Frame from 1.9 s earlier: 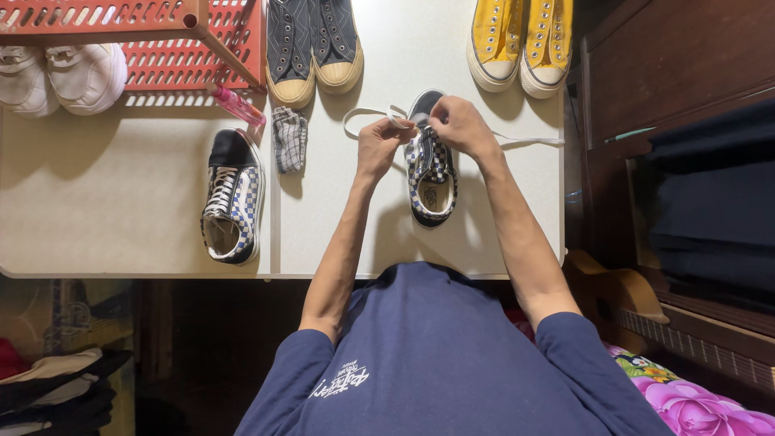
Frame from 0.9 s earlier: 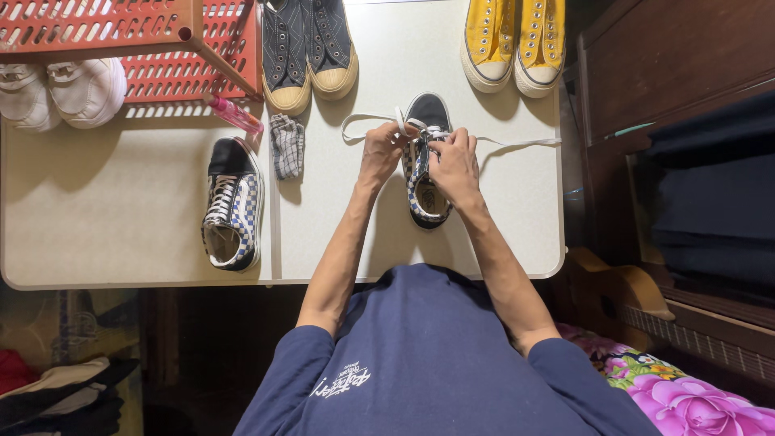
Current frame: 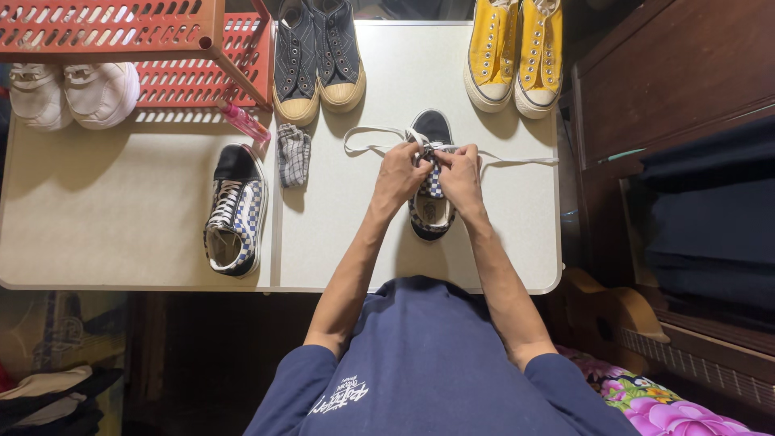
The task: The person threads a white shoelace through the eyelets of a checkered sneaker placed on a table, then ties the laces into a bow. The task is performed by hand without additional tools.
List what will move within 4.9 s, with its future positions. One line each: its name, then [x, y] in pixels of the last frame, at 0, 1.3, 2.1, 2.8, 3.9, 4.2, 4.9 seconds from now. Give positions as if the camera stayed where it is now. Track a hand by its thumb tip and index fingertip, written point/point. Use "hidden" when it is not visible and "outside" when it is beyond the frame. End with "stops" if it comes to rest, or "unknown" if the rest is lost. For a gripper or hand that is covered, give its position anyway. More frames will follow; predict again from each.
white shoelace: [424, 147] [412, 146] [447, 161] [417, 153] [438, 160] [457, 160] [410, 149]
left hand: [427, 162]/[423, 150] [413, 163]/[404, 138] [419, 163]/[388, 132] [415, 164]/[388, 136] [408, 157]/[385, 139] [411, 155]/[382, 136] [414, 154]/[382, 137]
right hand: [439, 164]/[434, 151] [425, 162]/[426, 156] [484, 165]/[487, 162] [431, 166]/[429, 156] [468, 176]/[468, 173] [519, 179]/[524, 175] [419, 157]/[421, 154]

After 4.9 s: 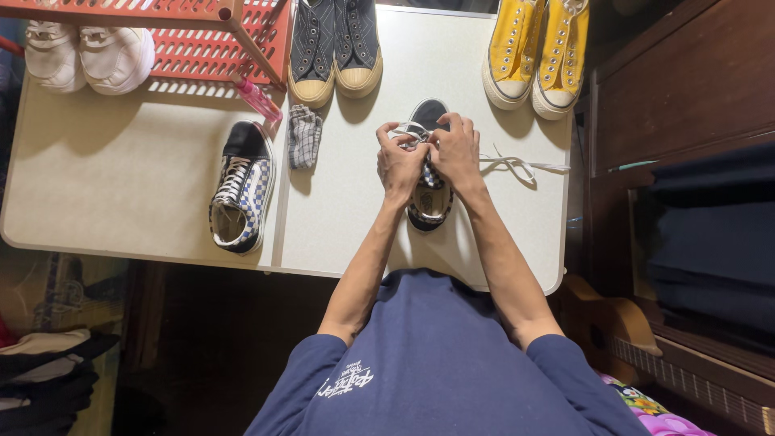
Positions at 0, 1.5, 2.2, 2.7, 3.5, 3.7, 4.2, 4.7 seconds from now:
white shoelace: [421, 138] [428, 137] [454, 149] [454, 152] [443, 143] [435, 139] [442, 141] [458, 144]
left hand: [425, 144]/[394, 124] [426, 139]/[406, 118] [422, 148]/[407, 125] [441, 133]/[438, 118] [304, 95]/[303, 94] [305, 118]/[297, 120] [429, 148]/[427, 136] [441, 145]/[449, 131]
right hand: [430, 147]/[431, 144] [436, 146]/[438, 146] [467, 160]/[471, 159] [467, 161]/[469, 158] [505, 143]/[512, 136] [530, 132]/[541, 131] [505, 141]/[510, 139] [544, 143]/[550, 135]

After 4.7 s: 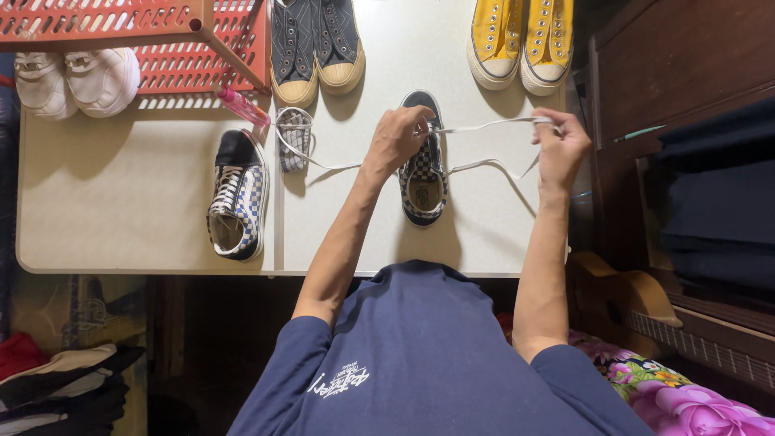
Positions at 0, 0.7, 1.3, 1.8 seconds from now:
white shoelace: [443, 130] [427, 132] [444, 148] [448, 150]
left hand: [426, 132]/[432, 117] [418, 138]/[418, 116] [447, 135]/[440, 132] [430, 124]/[446, 139]
right hand: [532, 120]/[538, 111] [438, 135]/[437, 130] [445, 141]/[447, 128] [445, 134]/[450, 129]

